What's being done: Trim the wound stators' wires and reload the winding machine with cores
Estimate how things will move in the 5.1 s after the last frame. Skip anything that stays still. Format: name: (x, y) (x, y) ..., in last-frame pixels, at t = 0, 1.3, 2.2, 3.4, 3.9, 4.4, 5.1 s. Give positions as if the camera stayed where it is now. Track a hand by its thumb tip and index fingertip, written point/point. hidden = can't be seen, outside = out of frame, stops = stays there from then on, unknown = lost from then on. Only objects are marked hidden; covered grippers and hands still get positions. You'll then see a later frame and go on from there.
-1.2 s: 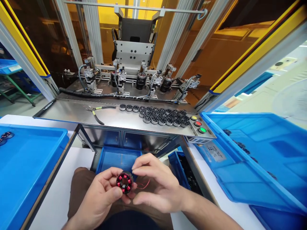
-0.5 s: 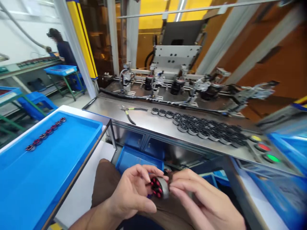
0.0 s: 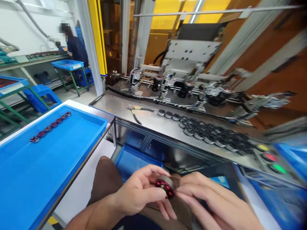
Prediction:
stator wound with red wire: (165, 186) (173, 172) (174, 168) (168, 175) (167, 171) (163, 173) (148, 173)
left hand: (165, 197)/(169, 182) (164, 169)/(170, 165) (168, 177)/(159, 166) (167, 184)/(166, 165) (165, 180)/(166, 163) (157, 178)/(169, 169) (146, 177)/(151, 166)
right hand: (182, 189)/(175, 195) (190, 172)/(187, 178) (192, 168)/(191, 179) (170, 186)/(179, 169) (183, 179)/(184, 185) (194, 180)/(191, 177) (178, 157)/(184, 160)

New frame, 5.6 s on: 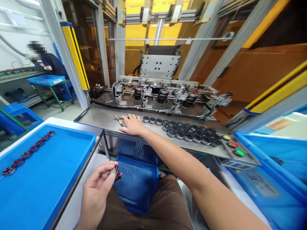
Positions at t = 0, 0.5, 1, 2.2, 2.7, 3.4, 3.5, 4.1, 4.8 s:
stator wound with red wire: (117, 172) (118, 176) (134, 169) (147, 177) (146, 176) (149, 181) (149, 181) (150, 184) (148, 183)
green and black wire cutters: (122, 121) (127, 119) (167, 182) (167, 203) (166, 203) (166, 202) (166, 203) (163, 199) (177, 204)
left hand: (112, 173)/(112, 166) (114, 174)/(114, 170) (136, 174)/(133, 160) (149, 183)/(147, 169) (146, 182)/(144, 168) (145, 184)/(149, 179) (146, 184)/(150, 179) (145, 186)/(150, 181) (142, 191)/(150, 177)
right hand: (119, 129)/(122, 117) (127, 120)/(127, 121) (165, 202)/(160, 174) (166, 217)/(158, 189) (168, 217)/(159, 190) (169, 219)/(158, 188) (169, 217)/(157, 188) (166, 216)/(156, 185) (179, 227)/(169, 188)

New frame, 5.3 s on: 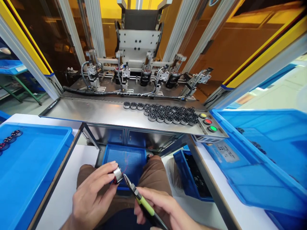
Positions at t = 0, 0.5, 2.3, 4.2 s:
stator wound with red wire: (117, 175) (117, 176) outside hidden
green and black wire cutters: (143, 202) (141, 201) (115, 135) hidden
left hand: (111, 182)/(115, 176) (110, 183)/(110, 176) outside (276, 136)/(269, 130)
right hand: outside/(134, 189) outside/(135, 186) (118, 145)/(109, 133) outside

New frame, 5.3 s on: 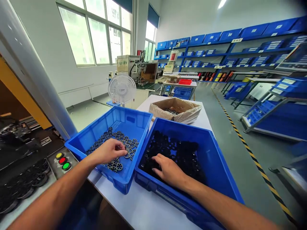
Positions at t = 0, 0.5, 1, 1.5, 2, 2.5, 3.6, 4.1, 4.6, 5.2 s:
silver metal stator core: (125, 153) outside outside outside outside outside outside outside outside outside
left hand: (129, 155)/(124, 158) outside outside outside outside outside outside outside outside outside
right hand: (155, 169)/(151, 161) outside/(121, 226) outside outside unknown

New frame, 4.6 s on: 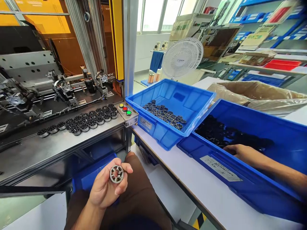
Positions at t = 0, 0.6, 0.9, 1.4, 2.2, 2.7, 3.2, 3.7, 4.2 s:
silver metal stator core: (117, 174) (119, 173) (125, 172) (128, 185) (130, 188) (131, 188) (132, 188) (133, 190) (140, 189)
black plastic insulator cap: hidden (229, 134) (158, 172) (134, 188) (136, 189) (138, 189) (138, 190) (139, 193) (143, 193)
left hand: (110, 167)/(120, 164) (113, 165)/(124, 163) (118, 170)/(128, 160) (138, 201)/(134, 171) (142, 202)/(136, 174) (141, 204)/(137, 174) (142, 204)/(139, 176) (144, 209)/(141, 178) (140, 191)/(129, 161)
right hand: (223, 146)/(223, 155) (229, 134)/(227, 131) (165, 167)/(160, 164) (141, 183)/(133, 179) (141, 191)/(137, 181) (141, 202)/(138, 180) (143, 201)/(140, 184) (142, 204)/(138, 187) (147, 196)/(135, 180)

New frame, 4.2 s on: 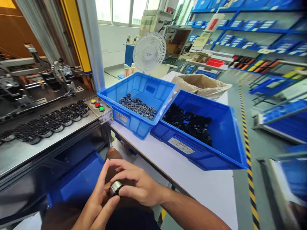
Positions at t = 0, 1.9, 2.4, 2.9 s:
silver metal stator core: (116, 188) (96, 179) (0, 159) hidden
black plastic insulator cap: (118, 192) (96, 183) hidden hidden
left hand: (115, 191)/(105, 161) (101, 187)/(103, 175) (4, 158)/(9, 154) (52, 119)/(51, 106)
right hand: (120, 195)/(110, 181) (117, 183)/(113, 168) unknown

